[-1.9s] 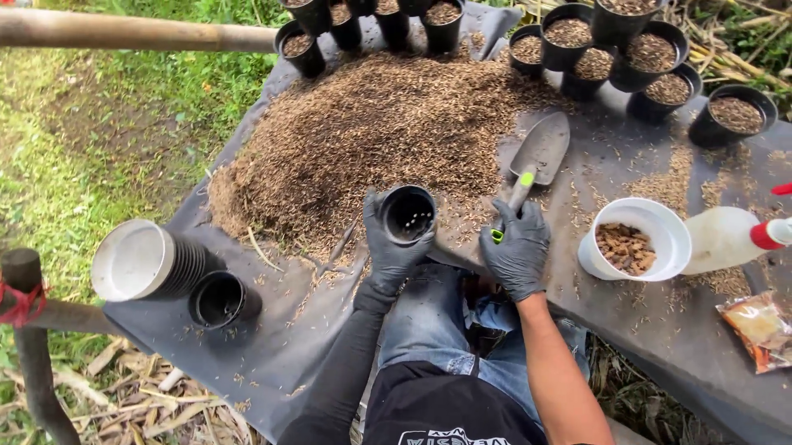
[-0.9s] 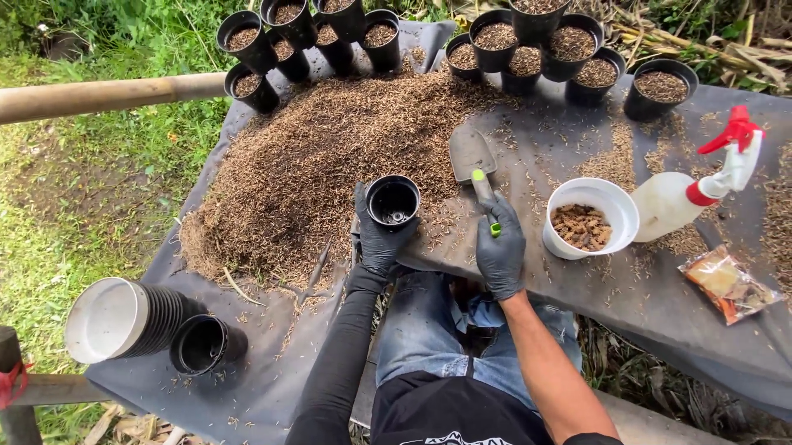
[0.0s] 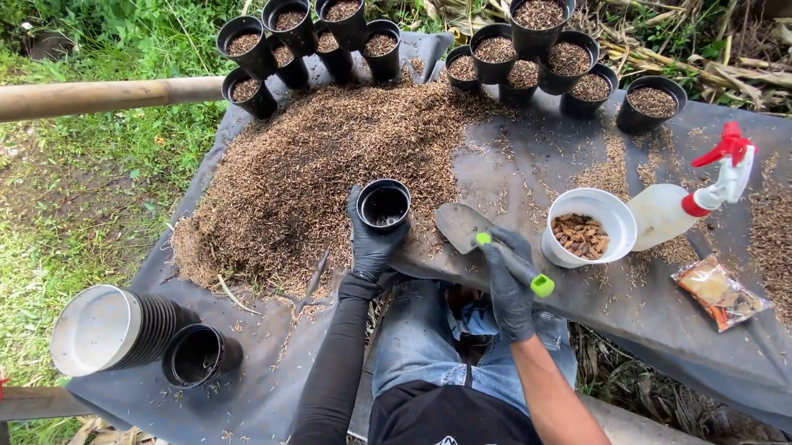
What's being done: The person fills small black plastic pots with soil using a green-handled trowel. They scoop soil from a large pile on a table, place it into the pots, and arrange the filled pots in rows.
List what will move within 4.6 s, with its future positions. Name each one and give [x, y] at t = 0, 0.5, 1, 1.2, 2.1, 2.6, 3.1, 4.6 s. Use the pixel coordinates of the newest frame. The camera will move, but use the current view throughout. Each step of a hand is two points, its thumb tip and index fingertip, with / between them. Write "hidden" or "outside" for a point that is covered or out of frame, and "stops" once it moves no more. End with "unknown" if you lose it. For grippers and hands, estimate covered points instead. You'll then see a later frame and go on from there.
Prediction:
green-handled trowel: [485, 240] [458, 208] [472, 210] [474, 211] [458, 214] [458, 216] [436, 218] [470, 211]
left hand: [406, 221]/[353, 183] [411, 220]/[365, 180] [412, 218]/[370, 181] [410, 223]/[376, 185] [414, 227]/[399, 185] [419, 227]/[402, 185] [415, 229]/[374, 191] [411, 224]/[363, 202]
right hand: [481, 240]/[495, 228] [454, 211]/[464, 202] [475, 206]/[485, 203] [478, 207]/[488, 204] [463, 193]/[469, 197] [460, 198]/[469, 199] [432, 205]/[445, 200] [474, 204]/[488, 207]

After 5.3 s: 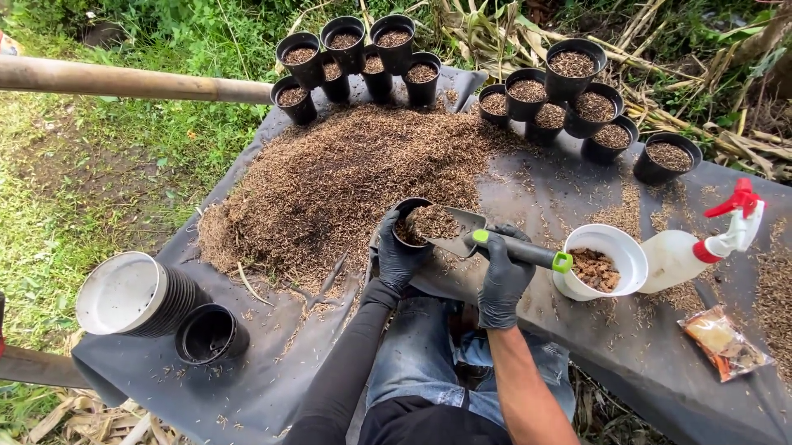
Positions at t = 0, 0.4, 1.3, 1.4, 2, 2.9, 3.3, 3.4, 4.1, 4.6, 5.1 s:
green-handled trowel: [483, 239] [485, 239] [491, 231] [500, 236] [500, 227] [488, 227] [496, 231] [488, 223] [497, 233] [459, 240] [487, 228]
right hand: [487, 229]/[500, 230] [495, 233]/[506, 230] [487, 229]/[498, 230] [500, 230]/[511, 228] [505, 222]/[520, 225] [482, 226]/[496, 225] [494, 223]/[505, 224] [483, 215]/[496, 216] [506, 228]/[518, 232] [455, 241]/[461, 243] [482, 230]/[497, 229]

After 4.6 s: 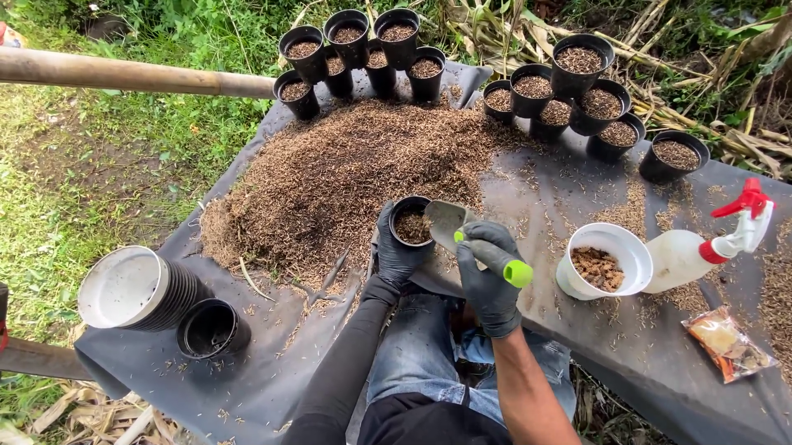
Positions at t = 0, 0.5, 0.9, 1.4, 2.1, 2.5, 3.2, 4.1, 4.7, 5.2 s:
green-handled trowel: [463, 237] [492, 225] [494, 226] [497, 232] [493, 221] [504, 225] [470, 240] [514, 229] [501, 228] [502, 233]
small black plastic pot: [413, 222] [413, 225] [420, 228] [419, 225] [418, 225] [417, 224] [418, 226] [416, 224] [419, 223] [441, 220]
left hand: [433, 232]/[390, 197] [432, 239]/[391, 202] [436, 248]/[398, 199] [417, 236]/[408, 200] [421, 236]/[405, 198] [417, 233]/[406, 198] [420, 242]/[408, 198] [417, 231]/[407, 200] [418, 230]/[409, 199] [429, 219]/[418, 190]
right hand: [459, 238]/[465, 240] [486, 227]/[502, 226] [491, 224]/[508, 224] [494, 225]/[511, 229] [491, 213]/[501, 215] [504, 215]/[519, 221] [461, 245]/[467, 246] [508, 228]/[520, 231] [505, 234]/[496, 231] [490, 254]/[485, 245]

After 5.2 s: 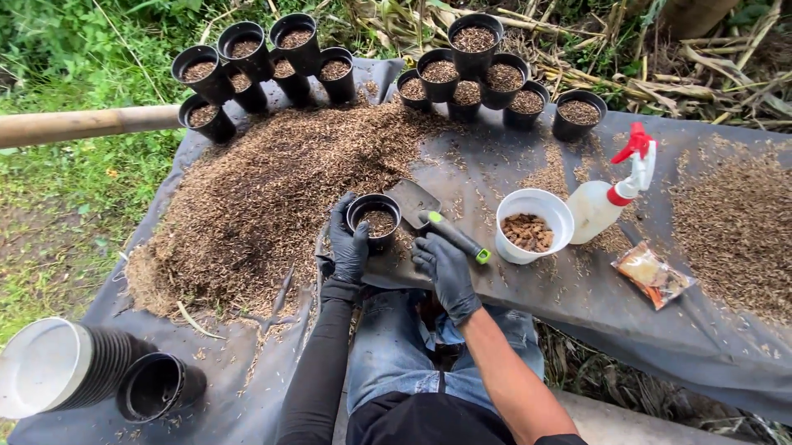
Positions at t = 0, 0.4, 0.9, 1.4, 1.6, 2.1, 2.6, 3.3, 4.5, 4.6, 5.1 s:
left hand: [360, 222]/[345, 195] [338, 222]/[350, 198] stops
right hand: [427, 243]/[423, 235] [508, 231]/[500, 221] [543, 218]/[544, 223] [532, 220]/[531, 221] [534, 218]/[530, 219] [523, 220]/[521, 219] [527, 218]/[517, 216] [530, 220]/[522, 221] [443, 222]/[435, 210] [419, 224]/[411, 215] [366, 223]/[360, 220]

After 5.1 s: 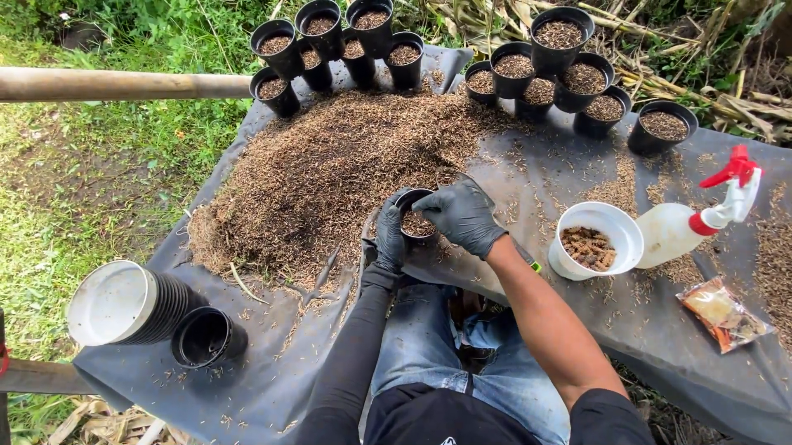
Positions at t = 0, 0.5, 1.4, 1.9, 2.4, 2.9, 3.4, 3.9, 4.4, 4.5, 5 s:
right hand: [421, 214]/[415, 210] [422, 214]/[419, 218] [420, 215]/[425, 216] stops

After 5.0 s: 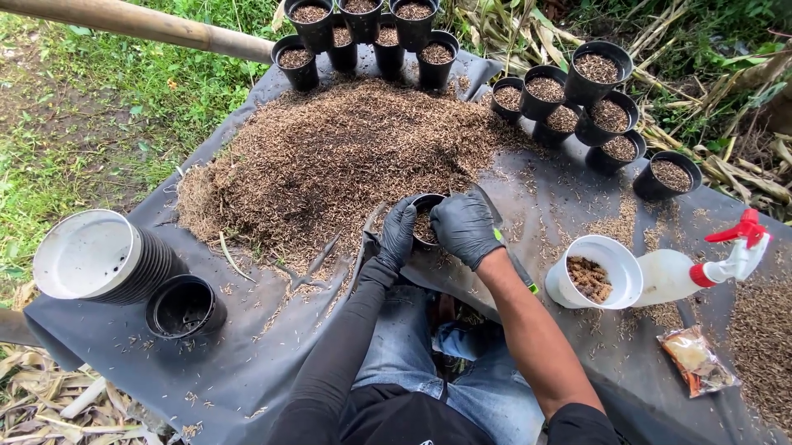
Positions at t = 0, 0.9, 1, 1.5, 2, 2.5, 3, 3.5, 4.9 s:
right hand: [438, 220]/[439, 221] [437, 226]/[441, 224] [437, 226]/[441, 224] [438, 219]/[439, 222] [437, 216]/[435, 218] [437, 218]/[431, 223] [438, 218]/[433, 221] [438, 219]/[432, 221] [498, 254]/[508, 227]

